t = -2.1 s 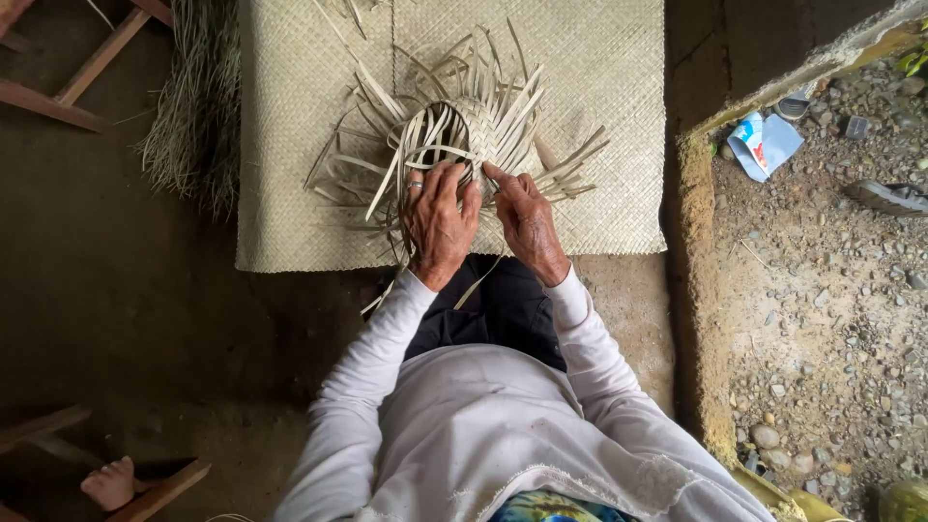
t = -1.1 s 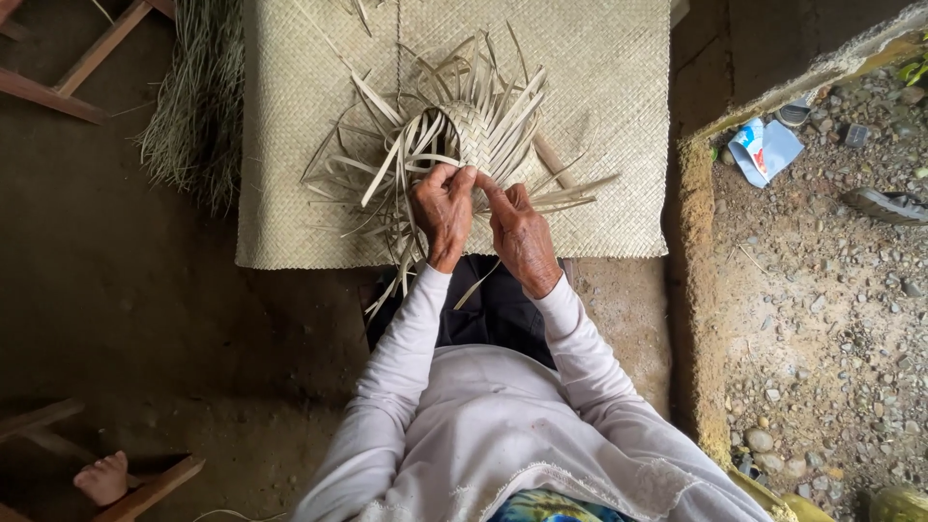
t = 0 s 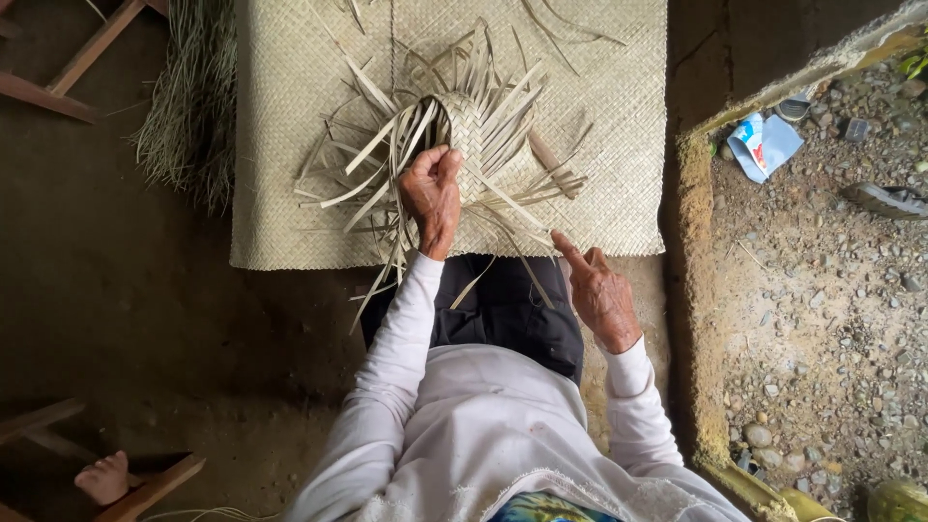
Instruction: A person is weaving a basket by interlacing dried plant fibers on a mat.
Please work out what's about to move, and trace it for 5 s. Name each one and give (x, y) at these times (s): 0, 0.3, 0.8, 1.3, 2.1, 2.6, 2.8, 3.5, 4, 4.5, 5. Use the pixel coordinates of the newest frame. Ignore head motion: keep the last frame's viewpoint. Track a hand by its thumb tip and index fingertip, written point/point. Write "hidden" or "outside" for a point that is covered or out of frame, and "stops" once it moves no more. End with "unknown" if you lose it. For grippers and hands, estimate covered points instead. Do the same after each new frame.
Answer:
partly woven palm-fiber basket: (455, 132) (463, 129) (466, 130) (471, 132) stops
left hand: (457, 151)/(454, 151) (467, 148)/(466, 150) (465, 157)/(464, 147) (467, 161)/(466, 148) (468, 160)/(467, 149) (471, 160)/(468, 153) (475, 164)/(471, 153) (460, 165)/(459, 158) (470, 166)/(471, 154) (464, 166)/(460, 174) (456, 177)/(469, 177)
right hand: (580, 270)/(554, 234) (624, 237)/(621, 207) (515, 207)/(492, 183) (509, 204)/(490, 178) (503, 198)/(485, 180) (497, 188)/(487, 173) (493, 183)/(484, 177) (496, 181)/(491, 178) (497, 183)/(495, 184) stops

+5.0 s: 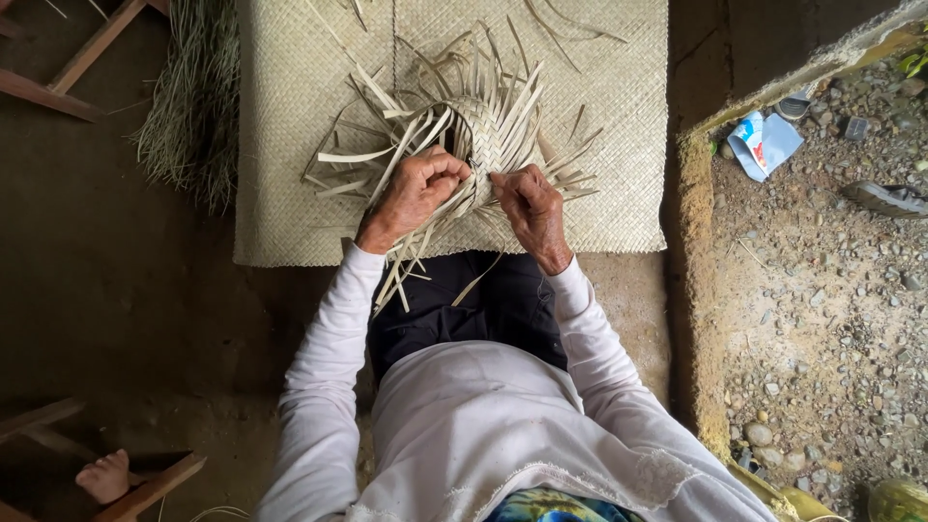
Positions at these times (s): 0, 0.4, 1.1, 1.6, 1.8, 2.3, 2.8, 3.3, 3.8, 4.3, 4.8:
left hand: (456, 181)/(469, 181) (463, 172)/(483, 177) (474, 198)/(473, 199) (472, 164)/(467, 161) (473, 166)/(467, 159) (475, 172)/(468, 164) stops

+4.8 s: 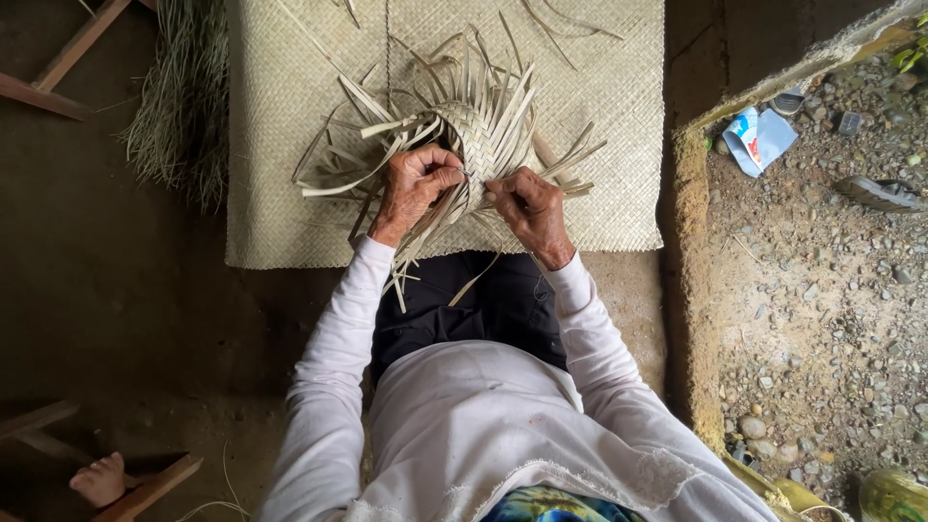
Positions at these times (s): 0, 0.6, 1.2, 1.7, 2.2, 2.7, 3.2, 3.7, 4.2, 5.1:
partly woven palm-fiber basket: (464, 141) (465, 137) (462, 135) (463, 134) (457, 135) (453, 136) (448, 132) (456, 132) (446, 136) (455, 126)
left hand: (465, 168)/(459, 164) (480, 172)/(465, 167) (465, 165)/(458, 171) (472, 173)/(448, 179) (461, 179)/(444, 178) (459, 181)/(444, 180) (440, 167)/(425, 165) (466, 167)/(434, 130) (456, 168)/(438, 200) (459, 149)/(453, 146)
right hand: (487, 192)/(503, 200) (486, 190)/(495, 193) (490, 194)/(477, 180) (489, 196)/(478, 183) (494, 205)/(469, 177) (501, 212)/(467, 179) (531, 210)/(487, 186) (537, 225)/(507, 198) (519, 233)/(500, 203) (560, 272)/(537, 239)

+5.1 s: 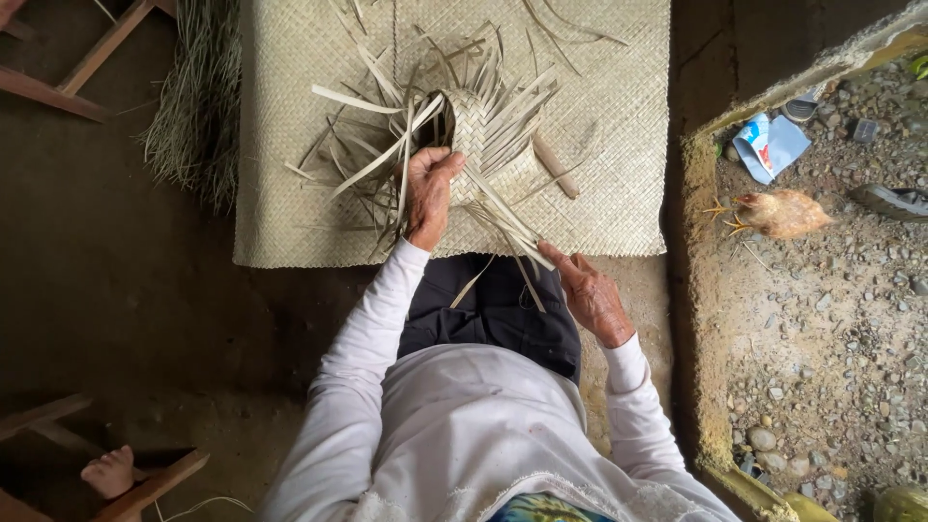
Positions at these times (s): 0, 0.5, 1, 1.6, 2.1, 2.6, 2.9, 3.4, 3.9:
partly woven palm-fiber basket: (461, 130) (472, 128) (480, 132) (480, 133) (473, 137) stops
left hand: (465, 152)/(460, 150) (474, 140)/(474, 145) (481, 155)/(479, 151) (476, 160)/(474, 151) (476, 162)/(471, 155) (475, 168)/(472, 160) (469, 169)/(464, 156) (468, 170)/(459, 155) (485, 203)/(484, 206)
right hand: (564, 276)/(541, 243) (600, 253)/(597, 235) (521, 210)/(499, 188) (515, 200)/(491, 184) (502, 204)/(485, 182) (495, 196)/(490, 191) (490, 191)/(487, 187) stops

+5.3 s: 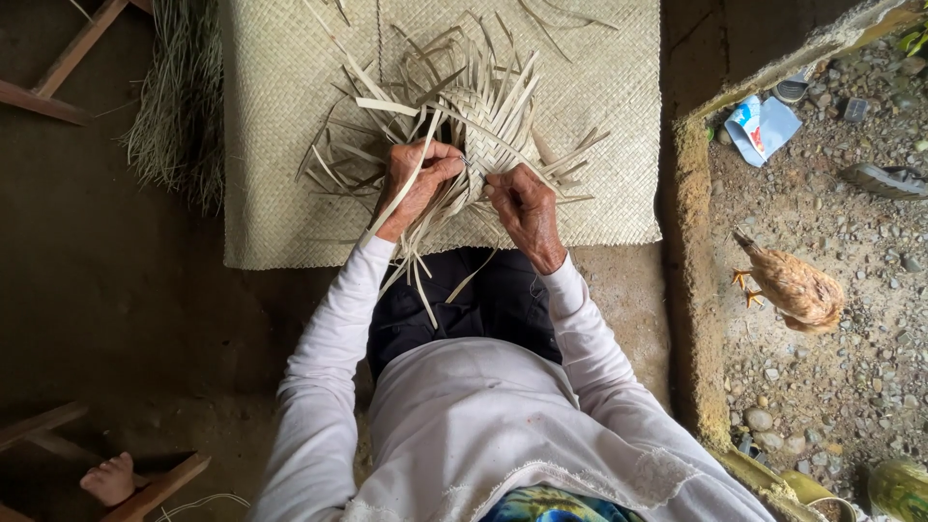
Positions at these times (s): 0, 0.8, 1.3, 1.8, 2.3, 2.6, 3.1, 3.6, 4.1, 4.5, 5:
left hand: (466, 166)/(461, 159) (482, 163)/(471, 160) (469, 166)/(458, 159) (467, 175)/(452, 178) (467, 173)/(448, 177) (458, 174)/(445, 178) (454, 152)/(441, 156) (460, 137)/(447, 139) (468, 143)/(458, 140) (472, 154)/(469, 137) (468, 154)/(467, 134)
right hand: (486, 187)/(488, 184) (483, 187)/(488, 187) (492, 191)/(480, 180) (488, 196)/(475, 183) (496, 198)/(472, 173) (504, 203)/(472, 174) (547, 219)/(516, 189) (581, 237)/(559, 207) (526, 212)/(503, 197) (509, 198)/(492, 175) (507, 196)/(490, 171)

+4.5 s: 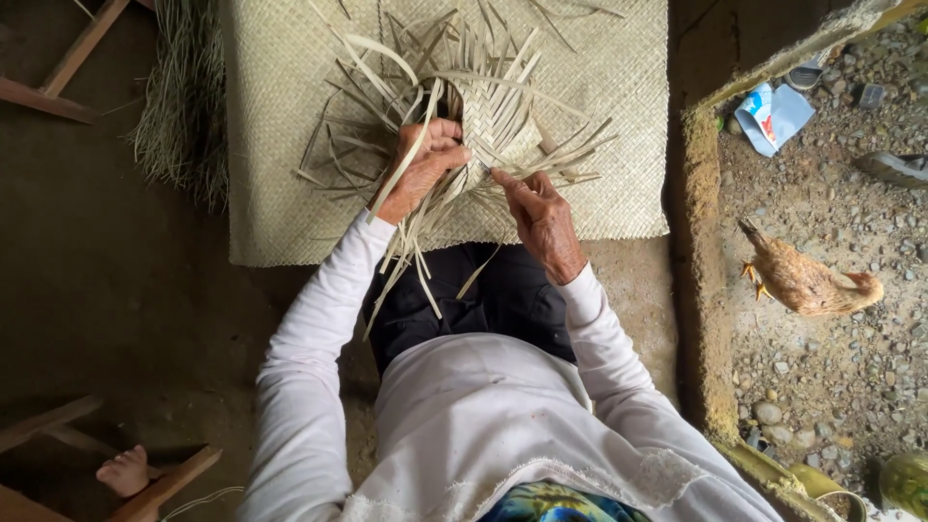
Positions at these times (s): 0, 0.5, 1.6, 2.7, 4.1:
left hand: (473, 152)/(470, 135) (468, 152)/(467, 132) (468, 155)/(467, 131) (466, 155)/(464, 139) (467, 168)/(470, 171)
right hand: (510, 197)/(493, 173) (508, 195)/(491, 169) (511, 183)/(486, 172) (493, 188)/(484, 171) (489, 175)/(493, 171)

